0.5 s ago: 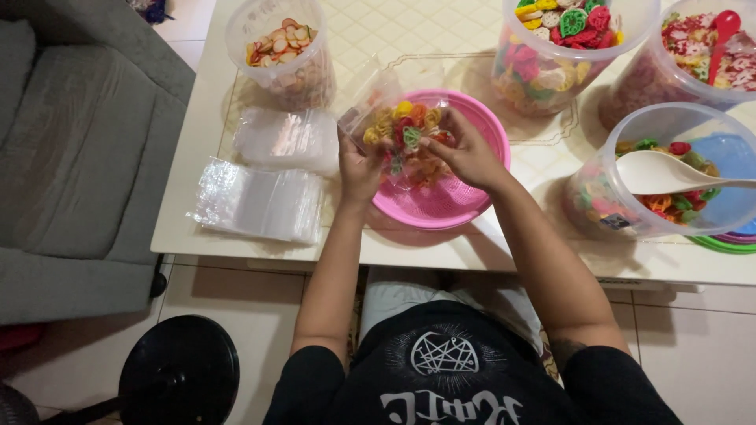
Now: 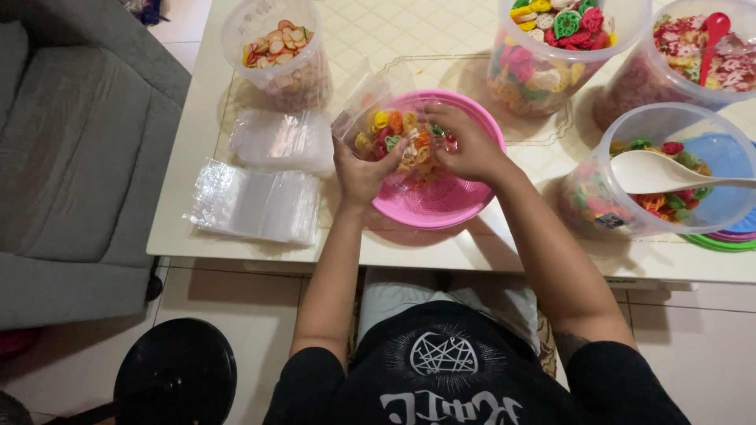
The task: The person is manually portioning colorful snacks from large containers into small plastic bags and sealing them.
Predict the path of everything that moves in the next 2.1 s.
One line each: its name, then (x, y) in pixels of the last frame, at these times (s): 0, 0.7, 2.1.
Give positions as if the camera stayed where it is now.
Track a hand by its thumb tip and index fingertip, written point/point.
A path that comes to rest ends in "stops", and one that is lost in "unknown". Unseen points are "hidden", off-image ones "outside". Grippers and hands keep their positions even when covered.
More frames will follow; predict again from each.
small bag of red and green snacks: hidden (477, 80) (413, 140)
small bag of orange and yellow snacks: hidden (426, 162) (447, 153)
left hand: (414, 143)/(365, 110) (401, 141)/(355, 108) (414, 156)/(380, 123)
right hand: (438, 152)/(423, 120) (460, 100)/(489, 88) (454, 168)/(459, 130)

